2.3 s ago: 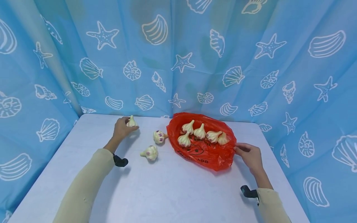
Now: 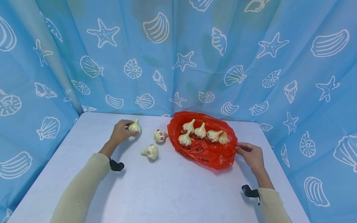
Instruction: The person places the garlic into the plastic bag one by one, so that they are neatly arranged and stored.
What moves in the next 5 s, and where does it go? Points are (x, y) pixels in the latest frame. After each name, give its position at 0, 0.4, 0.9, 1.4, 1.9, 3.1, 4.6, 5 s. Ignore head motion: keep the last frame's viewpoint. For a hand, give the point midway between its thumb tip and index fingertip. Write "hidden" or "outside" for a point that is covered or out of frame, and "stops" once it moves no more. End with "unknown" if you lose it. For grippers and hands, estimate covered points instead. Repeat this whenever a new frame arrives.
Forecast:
white garlic bulb: (135, 128) (138, 124) (144, 121) (152, 120) (166, 124) (195, 131) (198, 140) (199, 143)
left hand: (140, 126) (143, 124) (149, 120) (157, 119) (171, 124) (199, 130) (202, 139) (203, 142)

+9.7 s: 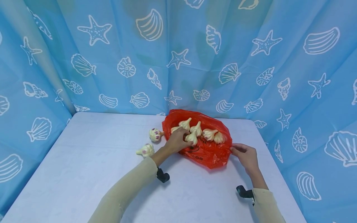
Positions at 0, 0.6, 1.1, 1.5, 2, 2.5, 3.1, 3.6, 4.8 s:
left hand: (194, 138) (193, 137) (190, 133) (182, 129) (173, 126) (165, 127) (162, 131) (162, 133) (159, 131)

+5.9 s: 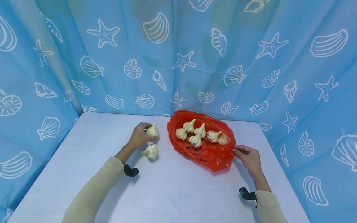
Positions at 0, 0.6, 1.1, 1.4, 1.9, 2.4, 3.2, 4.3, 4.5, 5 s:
garlic bulb with purple marks: (152, 131) (156, 128) (162, 126) (166, 125) (175, 125) (188, 126) (204, 138) (213, 149) stops
left hand: (159, 130) (163, 127) (168, 125) (171, 124) (181, 124) (193, 126) (209, 136) (217, 147) stops

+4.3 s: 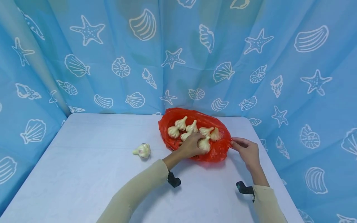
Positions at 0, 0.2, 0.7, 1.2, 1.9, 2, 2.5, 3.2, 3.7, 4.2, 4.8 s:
left hand: (208, 143) (207, 143) (206, 144) (207, 143) (193, 135) (189, 134) (168, 134) (156, 140) (156, 145) (152, 148) (150, 147)

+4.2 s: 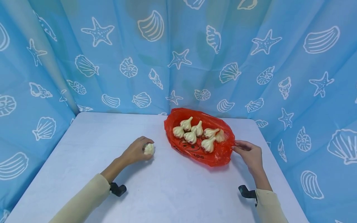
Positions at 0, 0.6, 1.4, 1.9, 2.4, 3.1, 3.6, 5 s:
white garlic bulb: (149, 149) (147, 148) (146, 144) (149, 141) (151, 142) (157, 145) (156, 142) (156, 137)
left hand: (158, 148) (155, 147) (153, 144) (155, 142) (156, 142) (163, 144) (161, 142) (162, 137)

